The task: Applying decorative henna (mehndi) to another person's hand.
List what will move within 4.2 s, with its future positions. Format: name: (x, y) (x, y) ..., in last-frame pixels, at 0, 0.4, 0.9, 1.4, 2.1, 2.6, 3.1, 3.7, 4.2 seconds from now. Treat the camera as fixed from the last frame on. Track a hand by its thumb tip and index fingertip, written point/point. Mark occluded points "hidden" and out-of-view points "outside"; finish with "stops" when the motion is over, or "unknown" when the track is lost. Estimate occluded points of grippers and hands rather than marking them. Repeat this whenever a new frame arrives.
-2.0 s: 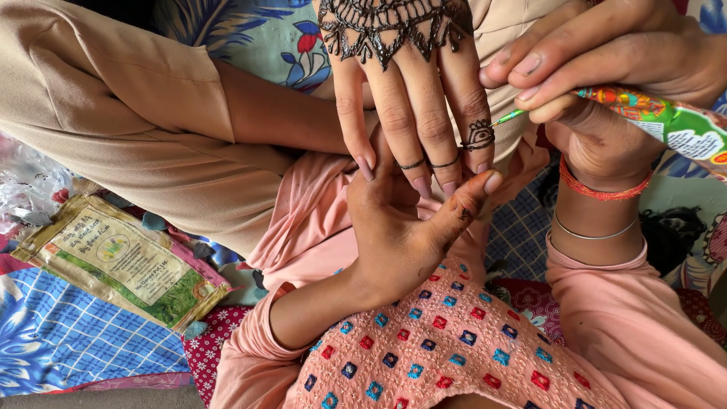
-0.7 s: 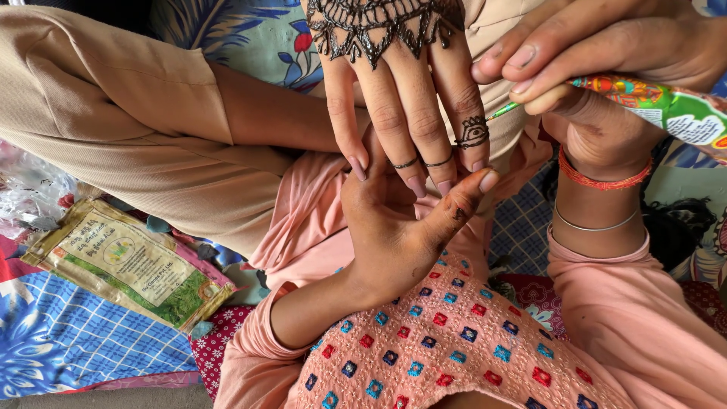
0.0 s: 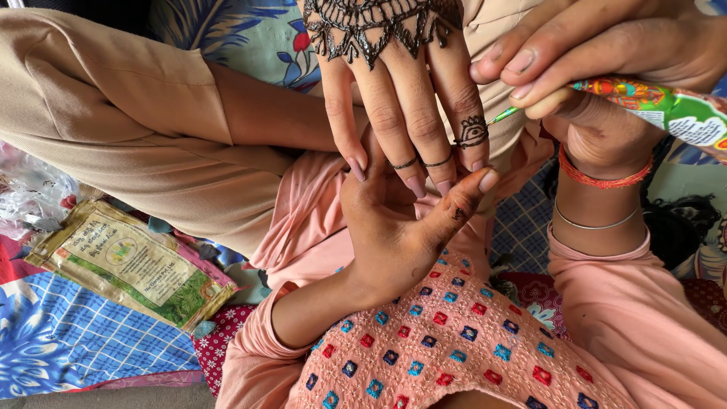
colorful henna cone: (657, 107) (655, 103) (656, 106) (673, 267) (519, 304) (526, 281) (519, 273) stops
left hand: (485, 180)/(446, 141) (483, 180)/(442, 143) (481, 180)/(439, 137) (473, 174)/(418, 133) (483, 180)/(442, 142) (474, 173)/(439, 143) (477, 174)/(440, 146) (474, 172)/(440, 144) (471, 171)/(436, 140)
right hand: (535, 113)/(518, 112) (546, 101)/(535, 91) (510, 117)/(498, 118) (585, 168)/(596, 147) (507, 215)/(525, 189) (515, 181)/(527, 166) (506, 159)/(517, 152) (517, 165)/(525, 152) (503, 160)/(508, 150)

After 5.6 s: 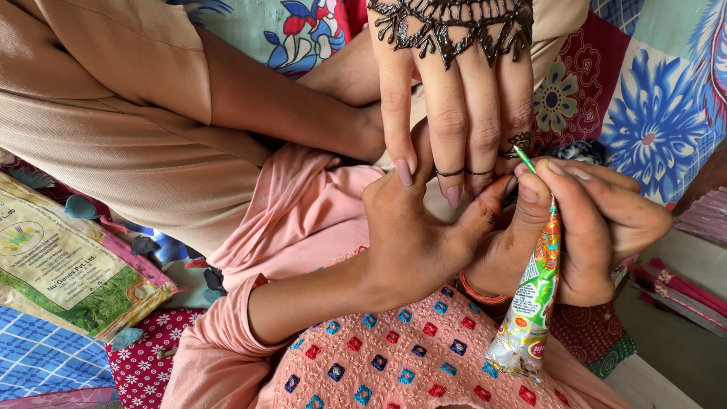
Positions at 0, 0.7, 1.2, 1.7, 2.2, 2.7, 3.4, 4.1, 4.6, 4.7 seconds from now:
right hand: (530, 181)/(546, 172) (520, 165)/(539, 162) (526, 170)/(543, 168) (528, 167)/(545, 166) (524, 166)/(542, 161) (518, 161)/(534, 156) (526, 163)/(546, 162) (532, 165)/(551, 163) (521, 164)/(542, 159) (520, 164)/(540, 159)

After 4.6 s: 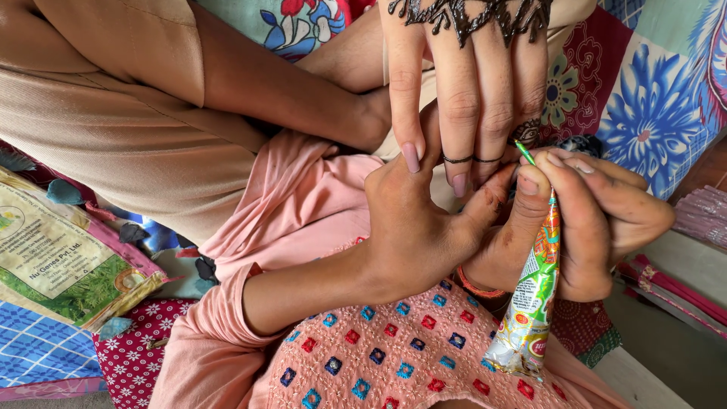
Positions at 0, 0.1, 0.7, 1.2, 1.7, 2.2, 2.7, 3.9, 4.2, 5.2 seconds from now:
colorful henna cone: (537, 277) (537, 277) (534, 279) (536, 277) (530, 275) (534, 276) (533, 276) (538, 275) (551, 274) outside
left hand: (507, 172)/(479, 134) (507, 172)/(477, 133) (505, 172)/(475, 136) (505, 169)/(475, 134) (504, 173)/(472, 132) (505, 173)/(472, 126) (504, 171)/(486, 144) (503, 175)/(475, 135) (502, 172)/(474, 135) (524, 190)/(500, 144)
right hand: (532, 157)/(553, 152) (531, 157)/(552, 153) (528, 158)/(550, 158) (536, 160)/(553, 158) (526, 158)/(547, 153) (537, 165)/(557, 158) (533, 159)/(555, 157) (537, 150)/(560, 148) (560, 160)/(575, 151) (659, 111)/(642, 94)

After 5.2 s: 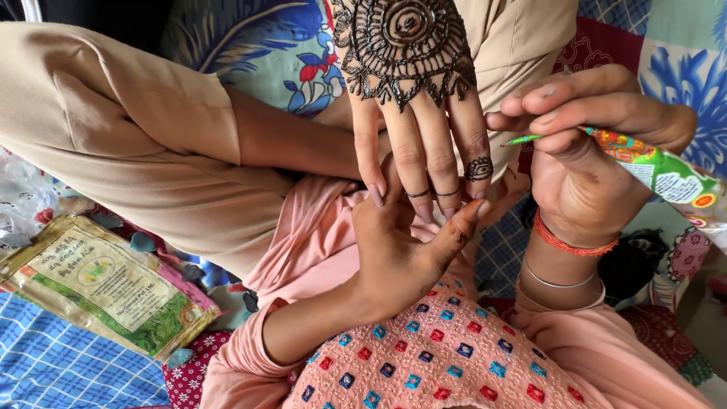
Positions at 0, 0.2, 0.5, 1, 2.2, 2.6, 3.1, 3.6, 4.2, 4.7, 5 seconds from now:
colorful henna cone: (652, 167) (647, 171) (637, 174) (628, 174) (631, 168) (630, 168) (640, 157) (630, 161) (635, 156) (629, 156) (626, 157)
right hand: (555, 132)/(548, 116) (543, 142)/(540, 129) (533, 150)/(532, 138) (522, 151)/(526, 138) (518, 139)/(527, 127) (518, 137)/(529, 126) (530, 133)/(532, 121) (525, 134)/(529, 119) (529, 127)/(531, 116) (520, 125)/(528, 112) (520, 126)/(525, 115)

